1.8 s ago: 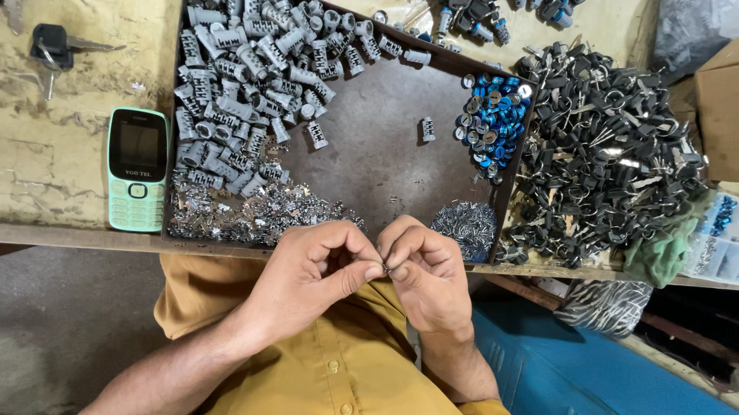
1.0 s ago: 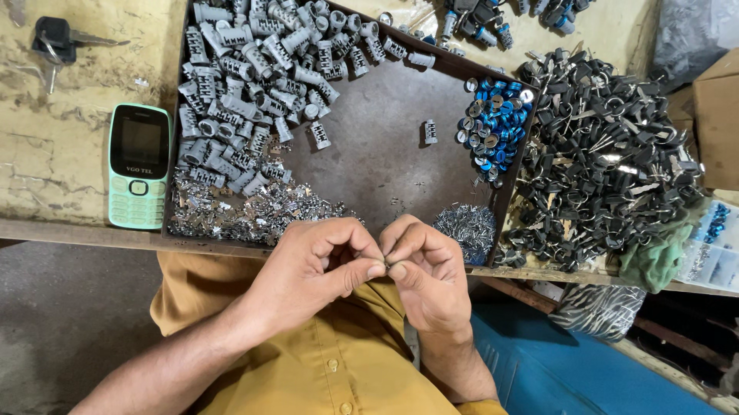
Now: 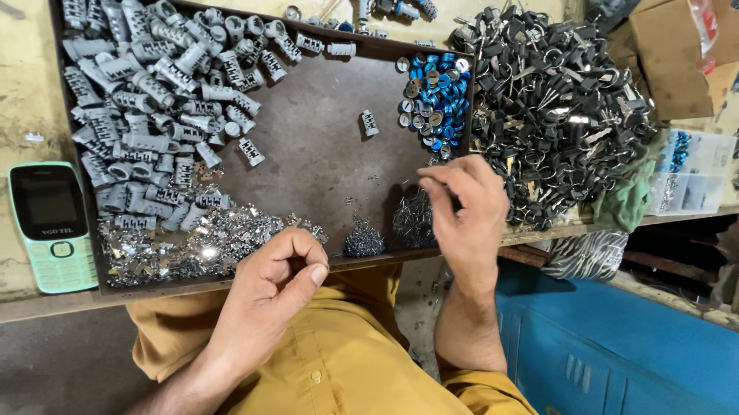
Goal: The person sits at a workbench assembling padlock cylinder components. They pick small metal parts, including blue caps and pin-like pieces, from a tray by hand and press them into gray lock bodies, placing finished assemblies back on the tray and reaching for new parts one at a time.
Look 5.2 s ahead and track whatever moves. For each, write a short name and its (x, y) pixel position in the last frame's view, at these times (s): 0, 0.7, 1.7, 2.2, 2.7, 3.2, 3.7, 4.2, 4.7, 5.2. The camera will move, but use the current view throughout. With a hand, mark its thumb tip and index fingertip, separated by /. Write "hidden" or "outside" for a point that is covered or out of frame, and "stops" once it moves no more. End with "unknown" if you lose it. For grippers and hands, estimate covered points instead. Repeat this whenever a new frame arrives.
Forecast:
gray slotted lock cylinder: (251, 152) (251, 152) (251, 152) (251, 152) (251, 152) (251, 152) (283, 204) (314, 255) (317, 272) (318, 276)
tiny metal lock plate: hidden hidden hidden (322, 279) (315, 275) (308, 276) (287, 277) (264, 279) hidden hidden
left hand: (323, 271)/(317, 274) (321, 276)/(313, 278) (319, 275)/(311, 279) (311, 270)/(313, 279) (305, 272)/(308, 277) (299, 275)/(298, 279) (214, 286)/(214, 293) (251, 282)/(252, 290) (283, 293)/(266, 298) (288, 293)/(270, 300)
right hand: (422, 182)/(424, 173) (396, 189)/(402, 186) (396, 188)/(400, 180) (322, 283)/(335, 278) (317, 278)/(326, 271) (304, 279)/(320, 265) (201, 180)/(188, 162) (285, 276)/(299, 261) (306, 277)/(292, 268) (309, 282)/(297, 272)

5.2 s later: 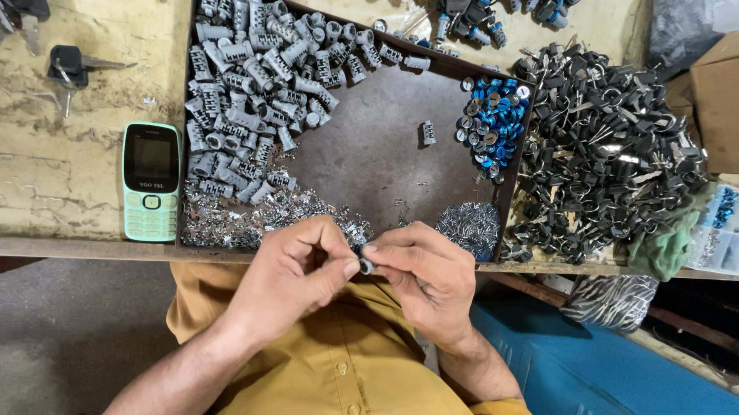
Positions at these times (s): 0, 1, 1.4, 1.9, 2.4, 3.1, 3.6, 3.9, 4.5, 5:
gray slotted lock cylinder: (366, 265) (372, 259) (375, 257) (353, 256) hidden hidden hidden hidden hidden (354, 249)
blue lock cap: hidden (501, 149) (389, 247) (358, 257) (393, 249) (401, 245) (395, 246) (387, 245) (374, 274) (372, 250)
black-headed keys on a ring: hidden hidden hidden hidden hidden (629, 181) (671, 201) (491, 266) (406, 276) (397, 257)
left hand: (352, 269)/(336, 273) (334, 252)/(338, 246) (381, 269)/(376, 257) (352, 266)/(346, 241) (388, 255)/(388, 238) (402, 250)/(399, 233) (392, 249)/(395, 235) (380, 249)/(389, 236) (360, 275)/(373, 263) (364, 260)/(368, 235)
right hand: (376, 261)/(371, 248) (486, 143)/(493, 135) (396, 259)/(391, 233) (365, 299)/(367, 255) (402, 269)/(430, 230) (648, 187)/(658, 178) (717, 221)/(694, 209) (482, 256)/(503, 236) (374, 290)/(393, 259) (390, 275)/(398, 241)

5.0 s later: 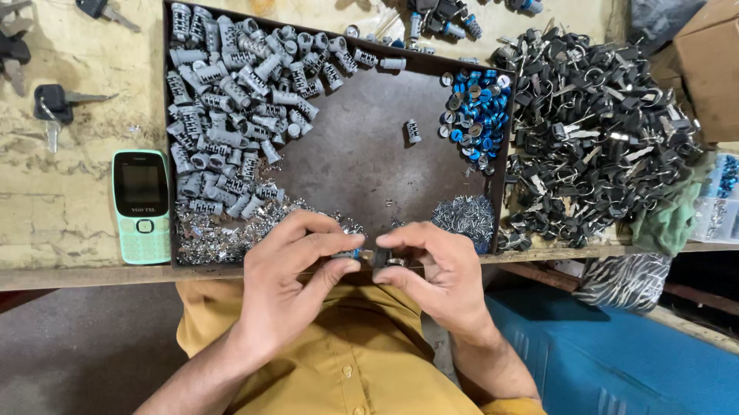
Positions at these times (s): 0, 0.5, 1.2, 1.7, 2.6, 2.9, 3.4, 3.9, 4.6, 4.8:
gray slotted lock cylinder: (345, 254) (343, 262) (341, 274) (344, 274) (368, 289) (367, 287) (363, 286) hidden hidden hidden
blue lock cap: (357, 254) (358, 275) (352, 274) (352, 277) (374, 292) stops
black-headed keys on a ring: (385, 258) (380, 277) (374, 270) (416, 264) (408, 293) (405, 291) (400, 293) (415, 280) (408, 290) (407, 292)
left hand: (351, 264)/(352, 240) (343, 282)/(355, 262) (349, 278)/(350, 258) (337, 268)/(358, 264) (361, 284)/(383, 288) (357, 280)/(374, 288) (355, 280)/(370, 283) stops
right hand: (379, 277)/(384, 242) (374, 294)/(381, 265) (363, 278)/(348, 246) (360, 305)/(370, 259) (344, 318)/(391, 281) (340, 309)/(386, 274) (345, 314)/(377, 276) stops

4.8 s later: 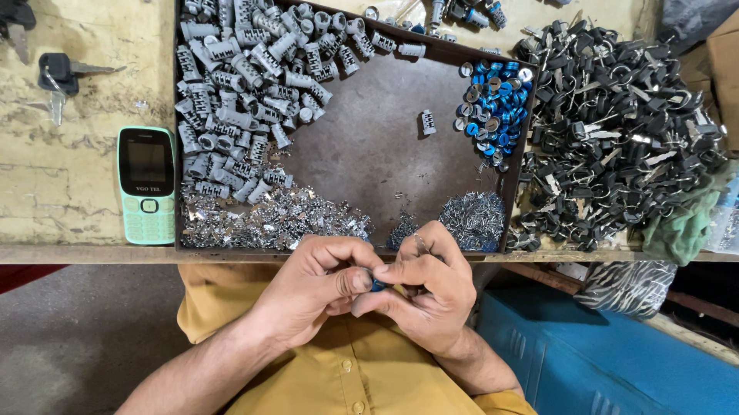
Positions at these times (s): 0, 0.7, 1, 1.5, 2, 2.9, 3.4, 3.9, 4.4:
gray slotted lock cylinder: hidden (348, 260) (360, 287) (359, 251) (358, 220) (339, 134) stops
blue lock cap: (378, 284) (360, 265) (367, 288) (363, 277) (370, 220) (353, 133) stops
black-headed keys on a ring: (413, 287) (403, 274) (399, 280) (385, 287) (396, 230) (376, 127) stops
tiny metal lock plate: hidden hidden hidden hidden hidden hidden (319, 235) (323, 278) hidden
left hand: (363, 274)/(377, 276) (354, 267)/(363, 251) (372, 292)/(366, 273) (360, 276)/(364, 265) (336, 262)/(317, 218) (249, 224)/(239, 214) (317, 258)/(299, 239) (322, 282)/(314, 280) (323, 269)/(314, 270)
right hand: (353, 306)/(385, 270) (392, 282)/(391, 239) (401, 277)/(396, 251) (359, 303)/(369, 229) (369, 242)/(367, 194) (320, 216)/(309, 205) (350, 245)/(331, 228) (330, 278)/(330, 271) (437, 192)/(444, 177)

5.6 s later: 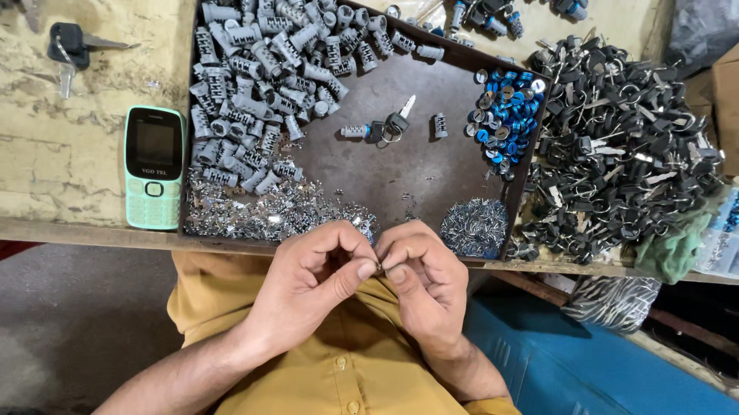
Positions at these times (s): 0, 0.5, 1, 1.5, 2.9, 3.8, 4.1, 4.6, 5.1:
gray slotted lock cylinder: (440, 126) (440, 126) (440, 126) (440, 126) (440, 126) (440, 126) (440, 126) (409, 239) (393, 261)
tiny metal lock plate: (380, 267) (375, 267) hidden hidden hidden (401, 265) (381, 259) (381, 250) (388, 261)
left hand: (370, 265)/(363, 268) (366, 271)/(357, 266) (298, 250)/(294, 251) (291, 245)/(287, 248) (419, 262)/(413, 267) (395, 268)/(390, 271) (376, 258)/(370, 262) (374, 249)/(365, 256) (382, 258)/(371, 264)
right hand: (390, 266)/(387, 263) (385, 273)/(385, 266) (375, 212)/(375, 198) (375, 214)/(371, 201) (462, 267)/(466, 263) (397, 271)/(412, 264) (462, 172)/(482, 158) (410, 239)/(424, 224) (397, 263)/(401, 246)

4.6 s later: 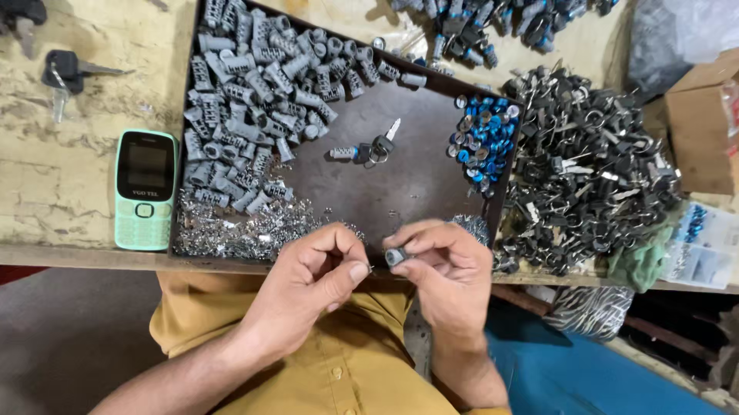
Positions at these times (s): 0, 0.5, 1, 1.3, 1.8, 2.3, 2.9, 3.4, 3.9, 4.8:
gray slotted lock cylinder: (396, 256) (381, 277) (374, 285) (374, 286) (370, 270) (365, 269) (358, 269) (358, 274) (346, 265) (312, 244)
black-headed keys on a ring: (376, 149) (376, 149) (376, 149) (376, 149) (376, 149) (376, 149) (376, 149) (376, 149) (376, 149) (348, 258)
blue lock cap: hidden hidden hidden hidden hidden hidden (379, 265) (376, 268) (356, 265) (308, 242)
left hand: (363, 268)/(355, 274) (371, 276)/(361, 282) (375, 291)/(353, 289) (372, 287)/(353, 287) (370, 288)/(382, 273) (353, 266)/(352, 258) (374, 284)/(366, 273) (366, 284)/(364, 276) (359, 273)/(349, 202) (307, 251)/(311, 234)
right hand: (398, 257)/(411, 243) (386, 281)/(389, 264) (382, 287)/(390, 278) (385, 287)/(391, 276) (372, 274)/(394, 264) (466, 160)/(468, 147) (384, 275)/(389, 242) (383, 280)/(380, 264) (358, 326)/(364, 267) (359, 247)/(361, 229)

